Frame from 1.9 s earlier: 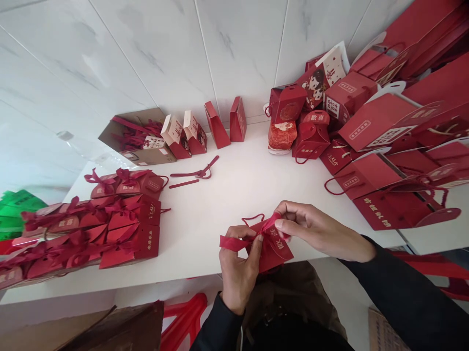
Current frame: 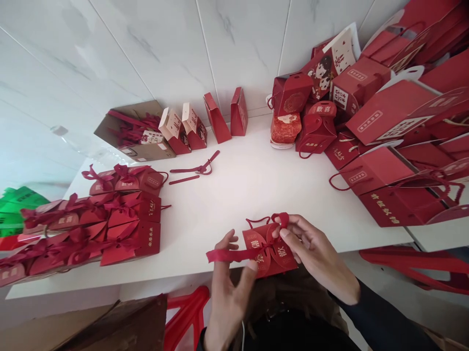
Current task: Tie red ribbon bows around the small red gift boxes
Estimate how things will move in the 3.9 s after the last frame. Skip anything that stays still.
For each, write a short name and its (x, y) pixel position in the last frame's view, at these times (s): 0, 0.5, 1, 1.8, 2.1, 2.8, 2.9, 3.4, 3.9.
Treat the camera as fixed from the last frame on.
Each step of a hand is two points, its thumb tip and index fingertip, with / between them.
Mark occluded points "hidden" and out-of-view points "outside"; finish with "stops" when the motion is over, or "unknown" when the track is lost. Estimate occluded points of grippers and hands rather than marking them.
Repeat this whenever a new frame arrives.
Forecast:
small red gift box with gold characters: (270, 250) (263, 234) (266, 234) (268, 237) (272, 239) (270, 234) (269, 234) (271, 236) (272, 239)
red ribbon: (265, 246) (261, 230) (264, 228) (267, 232) (271, 232) (267, 227) (267, 228) (270, 224) (271, 232)
left hand: (246, 257)/(231, 233) (259, 243)/(247, 215) (250, 234)/(256, 229) (234, 230)/(234, 216) (229, 191)/(239, 185) (246, 226)/(252, 236) (249, 221)/(252, 230) (249, 222)/(257, 229) (237, 222)/(240, 228)
right hand: (280, 227)/(276, 229) (271, 228)/(272, 211) (273, 218)/(277, 227) (284, 214)/(281, 217) (276, 189)/(272, 187) (292, 210)/(290, 201) (289, 218)/(289, 204) (296, 210)/(283, 217) (294, 200)/(287, 191)

